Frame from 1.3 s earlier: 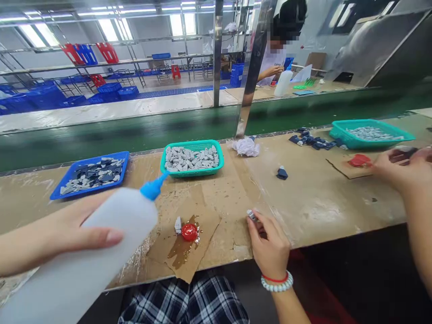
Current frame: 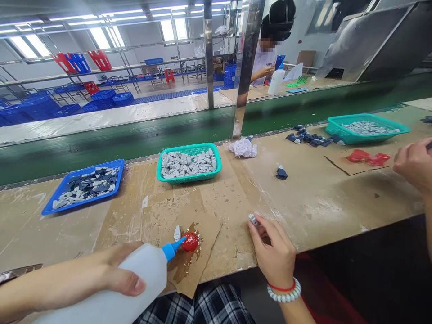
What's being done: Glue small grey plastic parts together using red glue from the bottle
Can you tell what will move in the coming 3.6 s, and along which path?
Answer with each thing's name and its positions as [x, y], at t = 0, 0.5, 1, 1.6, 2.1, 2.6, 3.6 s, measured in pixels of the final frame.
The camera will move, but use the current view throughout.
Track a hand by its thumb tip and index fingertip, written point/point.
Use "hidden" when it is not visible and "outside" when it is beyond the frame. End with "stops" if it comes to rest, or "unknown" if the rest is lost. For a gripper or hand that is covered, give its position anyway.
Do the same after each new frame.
white glue bottle with blue nozzle: hidden [123, 290] [122, 292] [199, 175] [236, 119] [227, 127] [237, 122]
small grey plastic part: [253, 220] [253, 220] [252, 220] [252, 220] [247, 213] [255, 209] [252, 211]
right hand: [252, 223]/[253, 217] [251, 224]/[252, 217] [251, 224]/[251, 217] [251, 223]/[251, 216] [251, 217]/[247, 210] [318, 135]/[300, 132] [255, 217]/[250, 206]

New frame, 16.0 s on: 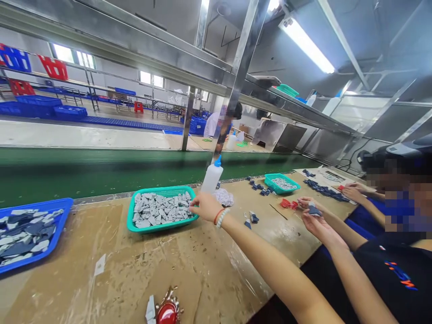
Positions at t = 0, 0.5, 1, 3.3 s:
small grey plastic part: hidden hidden [267, 231] [175, 321]
dark blue plastic part: [248, 223] [248, 223] [248, 223] outside
right hand: [190, 207]/[193, 208] [174, 201]/[181, 200] [269, 233]/[253, 227] outside

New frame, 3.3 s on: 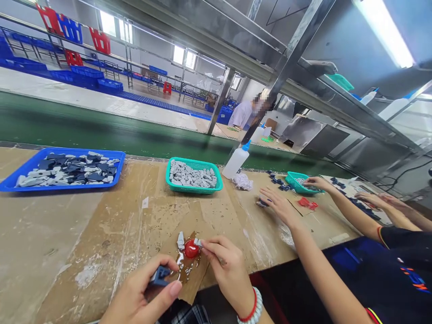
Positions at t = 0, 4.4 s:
left hand: [181, 277]/[177, 277] [260, 196]/[262, 198]
right hand: [205, 247]/[196, 246] [413, 192]/[430, 208]

